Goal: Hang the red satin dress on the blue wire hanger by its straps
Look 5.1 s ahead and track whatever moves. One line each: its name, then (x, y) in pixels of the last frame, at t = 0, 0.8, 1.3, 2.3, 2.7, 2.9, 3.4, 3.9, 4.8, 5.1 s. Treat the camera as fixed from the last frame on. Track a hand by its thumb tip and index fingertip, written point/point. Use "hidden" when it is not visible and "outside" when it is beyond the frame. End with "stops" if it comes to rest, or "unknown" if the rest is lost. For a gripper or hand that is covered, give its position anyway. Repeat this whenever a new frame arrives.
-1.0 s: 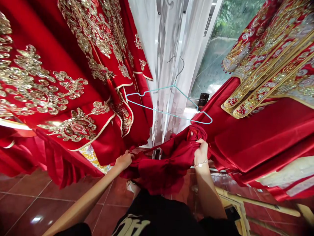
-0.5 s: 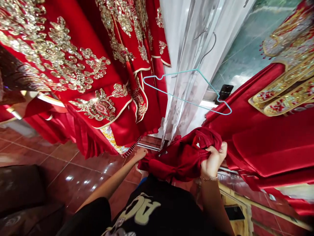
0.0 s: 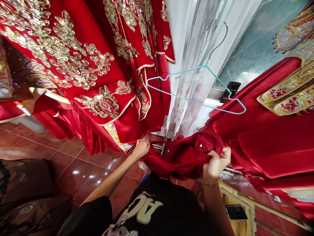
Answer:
red satin dress: (182, 157) (184, 162) (188, 165) (175, 158) (181, 164) (180, 163) (169, 167) (180, 155) (176, 150) (171, 148)
left hand: (149, 145)/(148, 149) (155, 156)/(154, 159) (170, 155)/(169, 154) (196, 157)/(193, 155) (171, 140)/(172, 144) (174, 140)/(178, 143) (173, 144)/(175, 145) (134, 132)/(140, 124) (128, 116)/(137, 108) (128, 82)/(136, 84)
right hand: (210, 150)/(218, 154) (207, 153)/(215, 158) (209, 160)/(218, 167) (198, 159)/(201, 154) (214, 162)/(220, 160) (209, 161)/(217, 156) (173, 152)/(174, 158) (238, 125)/(235, 115) (229, 99)/(225, 98) (233, 98)/(230, 97)

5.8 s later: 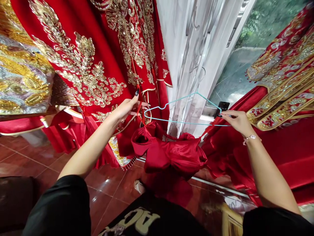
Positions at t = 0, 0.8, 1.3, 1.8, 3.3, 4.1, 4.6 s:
red satin dress: (169, 161) (176, 158) (173, 160) (173, 158) (175, 153) (171, 153) (174, 151)
left hand: (140, 89)/(147, 102) (157, 136)/(159, 136) (149, 142)/(146, 143) (144, 135)/(141, 137) (151, 106)/(151, 101) (159, 107)/(159, 100) (159, 108)/(161, 101)
right hand: (220, 116)/(220, 116) (219, 123)/(219, 113) (211, 155)/(207, 151) (224, 142)/(224, 133) (224, 125)/(250, 107) (218, 124)/(219, 108) (219, 123)/(222, 111)

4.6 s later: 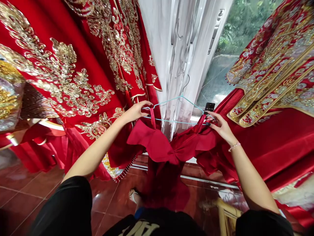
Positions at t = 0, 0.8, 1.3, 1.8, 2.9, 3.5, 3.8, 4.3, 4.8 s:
left hand: (150, 114)/(151, 106) (137, 109)/(137, 112) (157, 98)/(157, 99) (169, 101)/(175, 98) (169, 104)/(175, 99) (151, 110)/(157, 103) (153, 113)/(157, 106) (152, 115)/(156, 107) (150, 111)/(154, 104)
right hand: (207, 124)/(209, 113) (215, 123)/(206, 116) (211, 120)/(205, 118) (218, 119)/(212, 109) (190, 86)/(186, 85) (193, 121)/(198, 101) (200, 120)/(204, 103) (203, 122)/(205, 108) (203, 122)/(204, 109)

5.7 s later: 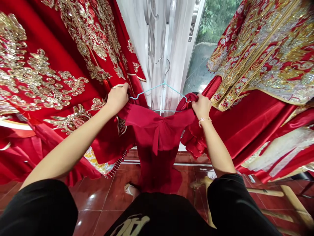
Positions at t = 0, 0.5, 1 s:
red satin dress: (158, 143) (159, 147) (159, 161)
left hand: (124, 94)/(126, 87) (118, 113)/(123, 108) (127, 151)/(130, 152)
right hand: (195, 102)/(194, 100) (201, 115)/(205, 115) (190, 129)/(193, 129)

